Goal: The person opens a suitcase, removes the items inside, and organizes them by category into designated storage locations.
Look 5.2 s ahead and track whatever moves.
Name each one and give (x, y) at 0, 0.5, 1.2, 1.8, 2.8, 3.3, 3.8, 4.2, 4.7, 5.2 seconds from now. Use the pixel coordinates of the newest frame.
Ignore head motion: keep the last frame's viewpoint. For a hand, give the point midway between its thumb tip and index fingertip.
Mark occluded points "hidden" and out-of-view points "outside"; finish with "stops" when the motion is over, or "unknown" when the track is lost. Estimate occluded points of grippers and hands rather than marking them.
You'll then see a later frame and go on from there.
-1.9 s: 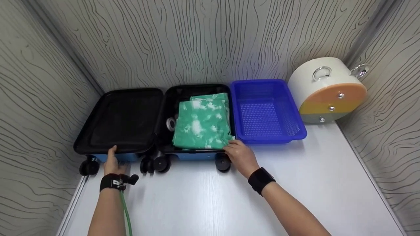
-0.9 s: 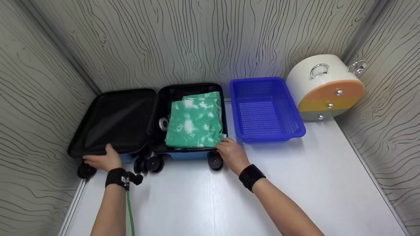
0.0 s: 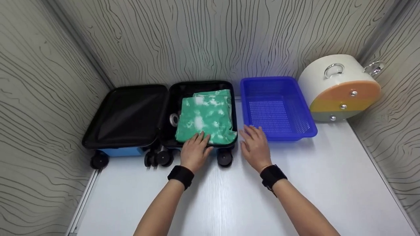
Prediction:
green tie-dye garment: (206, 118) (206, 118) (206, 118) (206, 118) (206, 117) (208, 117) (212, 113) (231, 98) (264, 98) (267, 104)
left hand: (216, 147) (216, 146) (214, 144) (189, 140) (187, 129) (193, 125) (209, 122) (229, 113) (255, 108) (257, 111)
right hand: (245, 141) (257, 142) (253, 142) (238, 138) (230, 124) (230, 128) (226, 125) (240, 115) (283, 107) (290, 109)

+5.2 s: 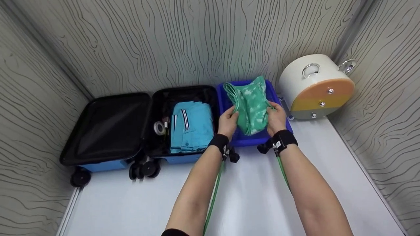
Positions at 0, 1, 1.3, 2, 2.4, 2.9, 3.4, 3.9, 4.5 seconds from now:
green tie-dye garment: (249, 106) (248, 111) (250, 110) (247, 120) stops
light blue garment with striped trim: (192, 127) (192, 127) (192, 127) (192, 127) (192, 127) (192, 127) (181, 134) stops
left hand: (241, 114) (244, 132) (248, 143) (247, 136) (213, 127) (181, 129) (181, 143) (179, 142) (179, 138)
right hand: (272, 110) (269, 129) (264, 139) (265, 140) (256, 123) (221, 123) (213, 134) (215, 139) (211, 133)

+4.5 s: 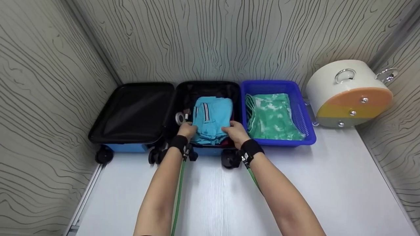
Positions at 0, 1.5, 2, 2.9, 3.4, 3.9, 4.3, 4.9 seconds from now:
light blue garment with striped trim: (213, 119) (230, 100) (264, 100) (271, 111) (273, 110) (273, 112) stops
left hand: (199, 130) (221, 109) (253, 111) (261, 125) (273, 136) (270, 140) (268, 136) (212, 123)
right hand: (231, 129) (250, 117) (284, 119) (294, 127) (289, 130) (285, 142) (285, 138) (254, 122)

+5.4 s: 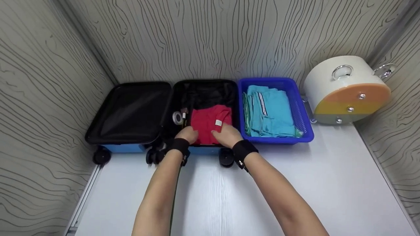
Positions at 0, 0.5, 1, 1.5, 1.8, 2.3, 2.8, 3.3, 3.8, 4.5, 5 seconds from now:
red shirt with white tag: (211, 123) (210, 122) (210, 121) (210, 122) (210, 122) (209, 121) (211, 118) (224, 101) (253, 96) (272, 104) (269, 114)
left hand: (202, 136) (201, 142) (201, 145) (199, 142) (200, 145) (200, 134) (210, 123) (223, 111) (249, 108) (268, 116) (259, 129)
right hand: (221, 136) (229, 138) (227, 143) (227, 141) (227, 138) (227, 132) (223, 128) (232, 115) (260, 112) (282, 118) (294, 124)

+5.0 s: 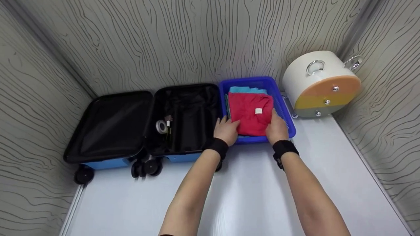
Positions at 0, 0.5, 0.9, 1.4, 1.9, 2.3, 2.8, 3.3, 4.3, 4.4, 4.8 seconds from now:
left hand: (243, 130) (248, 138) (247, 138) (246, 137) (223, 146) (194, 153) (190, 158) stops
right hand: (277, 121) (268, 129) (268, 129) (269, 128) (269, 129) (272, 129) (305, 88) (319, 71) (315, 72) (315, 72) (314, 75)

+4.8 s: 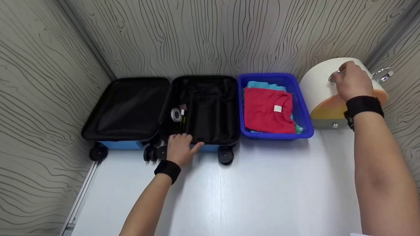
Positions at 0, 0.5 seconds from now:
round cream organizer with colored drawers: (343, 93) (345, 101)
right hand: (342, 77) (344, 87)

